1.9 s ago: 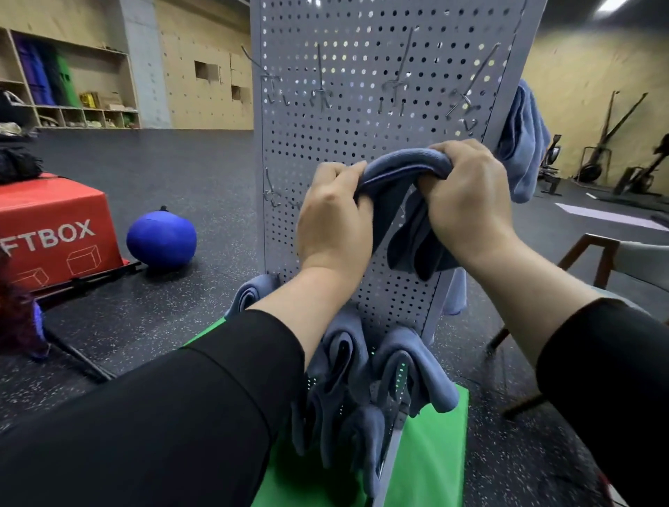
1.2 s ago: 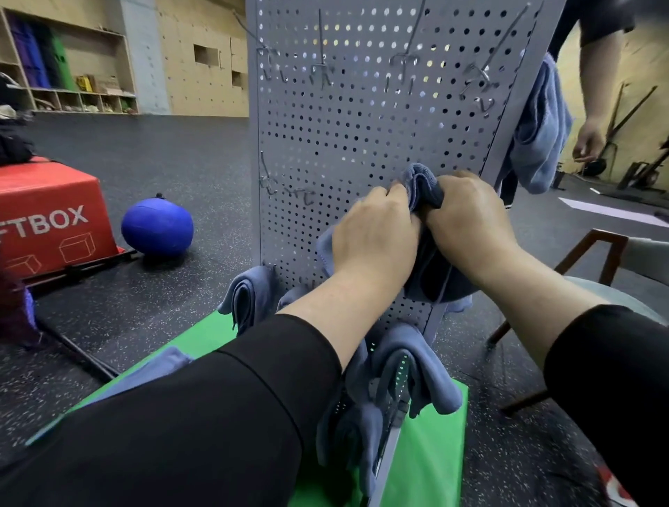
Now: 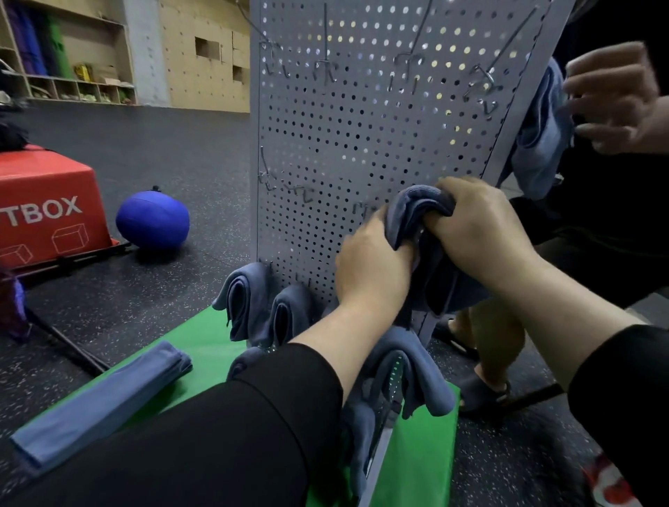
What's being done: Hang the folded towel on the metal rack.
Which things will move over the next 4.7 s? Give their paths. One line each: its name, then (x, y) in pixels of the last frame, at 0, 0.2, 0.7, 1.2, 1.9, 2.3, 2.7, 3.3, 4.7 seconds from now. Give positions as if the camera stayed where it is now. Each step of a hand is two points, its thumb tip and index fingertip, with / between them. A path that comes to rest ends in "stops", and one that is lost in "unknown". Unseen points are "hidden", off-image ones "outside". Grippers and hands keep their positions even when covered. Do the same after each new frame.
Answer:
folded blue towel: (420, 220) (423, 215) (414, 202) (419, 198) (417, 228) (414, 232) (440, 249) stops
folded blue towel: (102, 405) (102, 405) (102, 405) (102, 405) (102, 405) (102, 405) (102, 405) (70, 396) (78, 367)
left hand: (409, 235)/(407, 216) (427, 243)/(397, 197) (378, 219)/(383, 204) (413, 218)/(387, 187) (401, 252)/(400, 243) (410, 265)/(385, 219) (315, 270)/(319, 260) (60, 410)/(64, 409) (130, 341)/(135, 331)
right hand: (427, 206)/(434, 207) (427, 199)/(425, 192) (428, 187)/(426, 171) (428, 179)/(421, 168) (429, 229)/(424, 196) (427, 249)/(436, 191) (326, 261)/(324, 233) (128, 422)/(128, 393) (154, 346)/(156, 331)

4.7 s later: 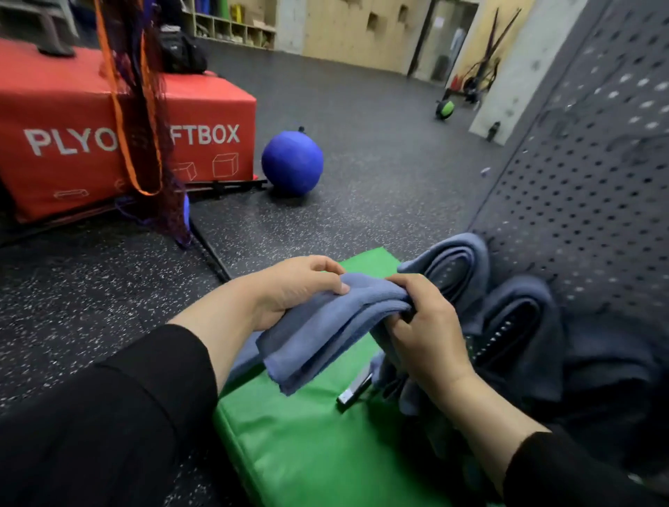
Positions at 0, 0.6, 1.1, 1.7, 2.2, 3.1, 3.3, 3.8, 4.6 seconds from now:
folded blue towel: (340, 319) (498, 332) (535, 357) (620, 288) outside outside outside outside outside
folded blue towel: (246, 358) (246, 358) (246, 358) (246, 358) (246, 358) (246, 358) (246, 358) (246, 358) (262, 329)
left hand: (346, 292)/(349, 282) (510, 289)/(509, 261) (544, 304)/(539, 271) (565, 283)/(580, 272) (666, 266)/outside outside outside (608, 320)/(636, 266) (240, 334)/(242, 328)
right hand: (375, 307)/(378, 289) (536, 340)/(588, 271) (567, 324)/(568, 318) (622, 289)/(652, 297) outside outside outside outside (293, 370)/(291, 339)

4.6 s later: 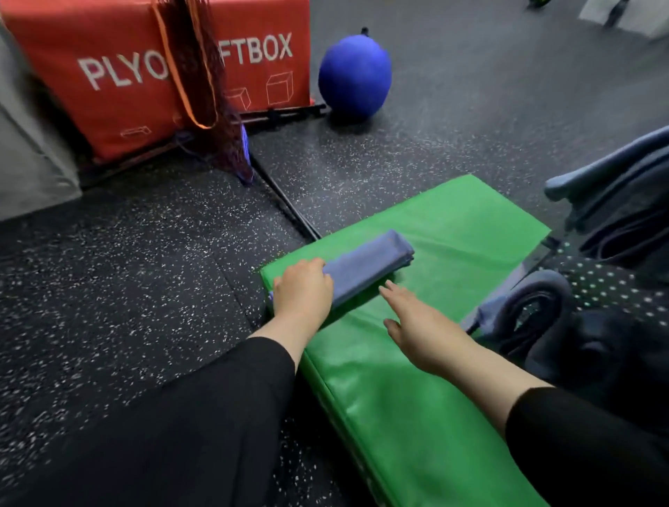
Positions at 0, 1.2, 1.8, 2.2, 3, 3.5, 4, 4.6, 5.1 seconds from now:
folded blue towel: (350, 270) (650, 319) hidden hidden hidden hidden hidden hidden hidden
folded blue towel: hidden hidden (394, 306) (394, 306) (394, 306) (394, 306) (346, 275) (346, 275) (443, 288)
left hand: (321, 274)/(321, 268) (602, 255)/(609, 240) unknown
right hand: (386, 317)/(381, 281) outside unknown

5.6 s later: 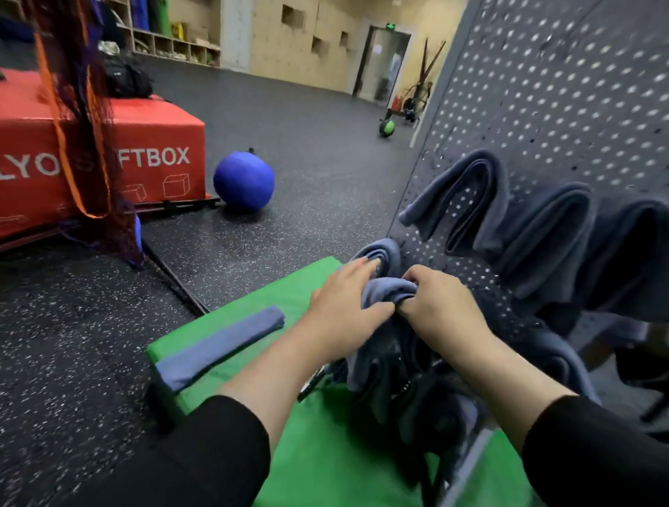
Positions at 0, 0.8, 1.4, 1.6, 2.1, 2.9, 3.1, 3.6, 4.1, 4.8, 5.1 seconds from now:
folded blue towel: (385, 298) (392, 206) (461, 95) (462, 112) (429, 150) (417, 161) (428, 163) stops
folded blue towel: (219, 346) (219, 346) (219, 346) (219, 346) (219, 346) (219, 346) (219, 346) (219, 346) (225, 324) (297, 321) (348, 338)
left hand: (397, 307)/(377, 265) (354, 229)/(369, 193) (429, 93)/(441, 88) (429, 117)/(441, 112) (419, 157)/(423, 157) (365, 166)/(375, 149) (283, 222)/(295, 211) (182, 367)/(187, 363) (216, 346)/(205, 335) (295, 331)/(310, 319) (337, 318)/(329, 290)
right hand: (400, 298)/(405, 293) (414, 213)/(413, 216) (489, 104)/(489, 102) (496, 121)/(495, 117) (441, 144)/(453, 131) (401, 202)/(403, 203) (329, 295)/(337, 291) (243, 370)/(251, 343) (254, 380)/(259, 358) (314, 348)/(324, 307) (373, 314)/(380, 308)

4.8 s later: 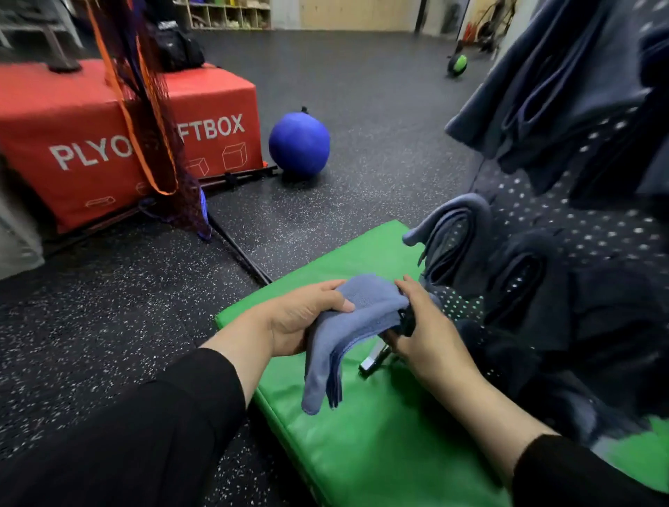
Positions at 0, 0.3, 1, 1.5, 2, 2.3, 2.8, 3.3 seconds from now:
folded blue towel: (353, 319) (445, 368) outside hidden hidden hidden outside outside
left hand: (355, 314)/(374, 298) (409, 303)/(396, 265) (539, 308)/(532, 237) outside unknown
right hand: (379, 332)/(390, 283) (462, 299)/(471, 291) (623, 294)/outside unknown

